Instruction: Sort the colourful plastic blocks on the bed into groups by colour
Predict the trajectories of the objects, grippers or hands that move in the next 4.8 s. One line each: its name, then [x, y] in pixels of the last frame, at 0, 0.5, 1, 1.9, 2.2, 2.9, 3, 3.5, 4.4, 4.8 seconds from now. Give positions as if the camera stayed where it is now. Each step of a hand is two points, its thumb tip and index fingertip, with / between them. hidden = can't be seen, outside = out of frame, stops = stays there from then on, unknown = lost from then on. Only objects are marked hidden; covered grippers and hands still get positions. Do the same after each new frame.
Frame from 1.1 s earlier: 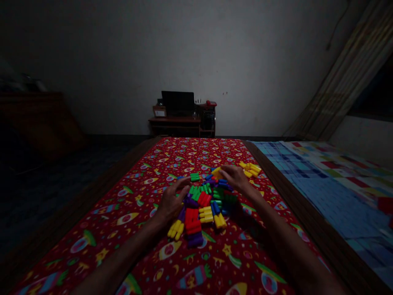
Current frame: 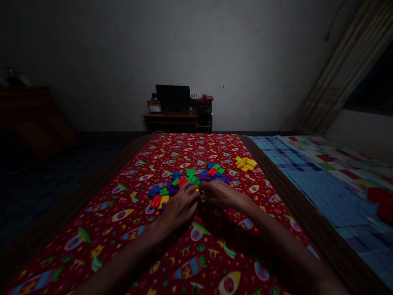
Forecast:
yellow plastic block: [198, 191] [216, 166] [245, 153] [203, 186] [231, 155] hidden hidden hidden hidden hidden
blue plastic block: hidden [209, 167] [237, 156] [193, 190] hidden hidden hidden hidden hidden hidden
yellow plastic block: hidden [187, 192] hidden hidden [190, 196] [190, 196] [189, 197] [193, 195] [248, 163] hidden
left hand: [195, 201]/[203, 196] [192, 194]/[193, 182] [192, 191]/[195, 184] [195, 195]/[193, 188] [185, 188]/[184, 179] [192, 203]/[191, 198] [190, 201]/[189, 197] [196, 197]/[195, 184] [161, 204]/[167, 196] [170, 202]/[173, 199]
right hand: [205, 198]/[201, 194] [218, 170]/[217, 168] [245, 152]/[243, 162] [204, 188]/[200, 185] [231, 158]/[229, 158] [246, 159]/[242, 158] [235, 162]/[230, 163] [197, 193]/[190, 186] [254, 160]/[251, 158] [247, 159]/[242, 158]

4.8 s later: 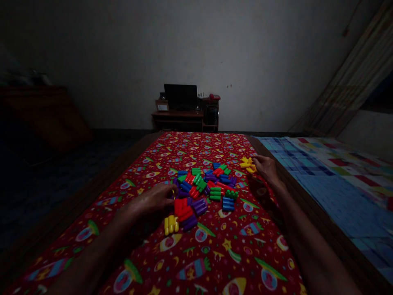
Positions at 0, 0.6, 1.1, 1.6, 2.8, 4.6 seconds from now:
yellow plastic block: [171, 195] [175, 191] [178, 188] [204, 182] hidden hidden
left hand: [175, 200]/[178, 197] [182, 186]/[183, 187] [179, 193]/[179, 188] [188, 197]/[189, 191] unknown
right hand: [254, 160]/[249, 158] [204, 194]/[199, 193] [209, 192]/[203, 190] [209, 183]/[206, 179] [239, 163]/[240, 171] unknown

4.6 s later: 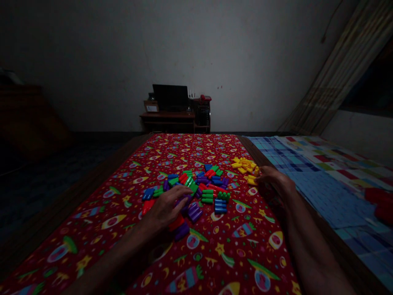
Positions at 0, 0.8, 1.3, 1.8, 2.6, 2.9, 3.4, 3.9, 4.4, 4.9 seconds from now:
green plastic block: hidden hidden hidden hidden [198, 185] [244, 181] [252, 187] [261, 195] stops
green plastic block: hidden hidden hidden hidden [186, 184] [186, 184] [186, 184] [198, 178] [261, 192] [262, 194]
green plastic block: [223, 196] [223, 196] [223, 196] [223, 196] [223, 196] [223, 196] [223, 196] [223, 196] [223, 196] [242, 194]
heap of mixed-colour plastic blocks: [193, 193] [193, 193] [193, 193] [183, 198] [177, 210] stops
left hand: [188, 198]/[193, 196] [188, 201]/[194, 199] [170, 185]/[174, 182] [153, 180]/[159, 174] [159, 183]/[165, 180] stops

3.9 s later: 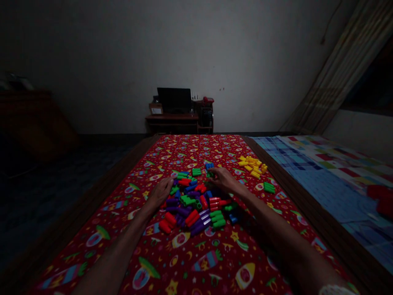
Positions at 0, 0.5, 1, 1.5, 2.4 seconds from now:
green plastic block: [210, 175] [269, 186] [271, 186] hidden hidden
green plastic block: [230, 207] [230, 207] [250, 197] [265, 188] hidden
right hand: [212, 180]/[208, 174] [269, 189]/[264, 186] [229, 207]/[223, 202] [266, 183]/[262, 179] [242, 170]/[252, 155]

